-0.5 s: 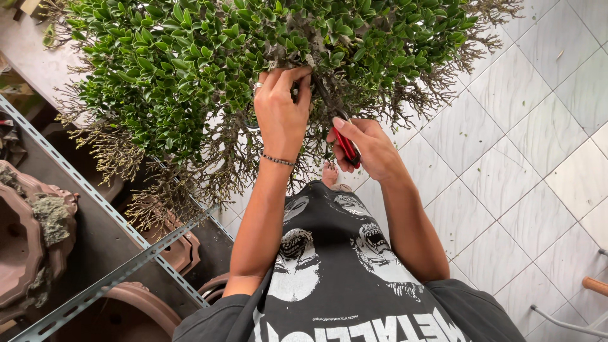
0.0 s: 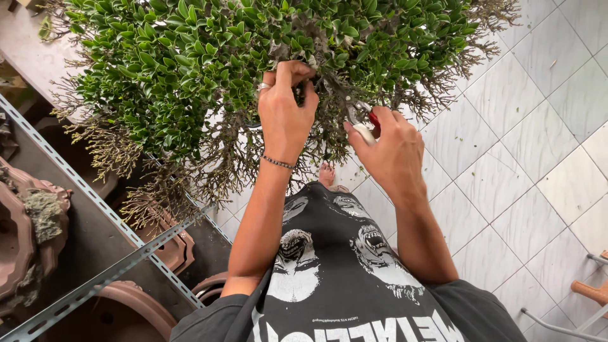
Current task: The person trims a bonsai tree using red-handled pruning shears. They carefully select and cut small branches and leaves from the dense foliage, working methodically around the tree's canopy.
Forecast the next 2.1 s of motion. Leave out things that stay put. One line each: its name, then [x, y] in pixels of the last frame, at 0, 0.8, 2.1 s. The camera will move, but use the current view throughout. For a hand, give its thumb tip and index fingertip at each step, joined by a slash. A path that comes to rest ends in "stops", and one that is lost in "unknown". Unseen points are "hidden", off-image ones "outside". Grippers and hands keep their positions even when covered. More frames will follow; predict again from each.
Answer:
red-handled pruning shears: [358, 113] [390, 104] [387, 48]
left hand: [307, 86]/[307, 73] [325, 84]/[335, 75] [326, 100]/[335, 82]
right hand: [348, 125]/[371, 123] [384, 119]/[407, 107] [380, 64]/[409, 49]

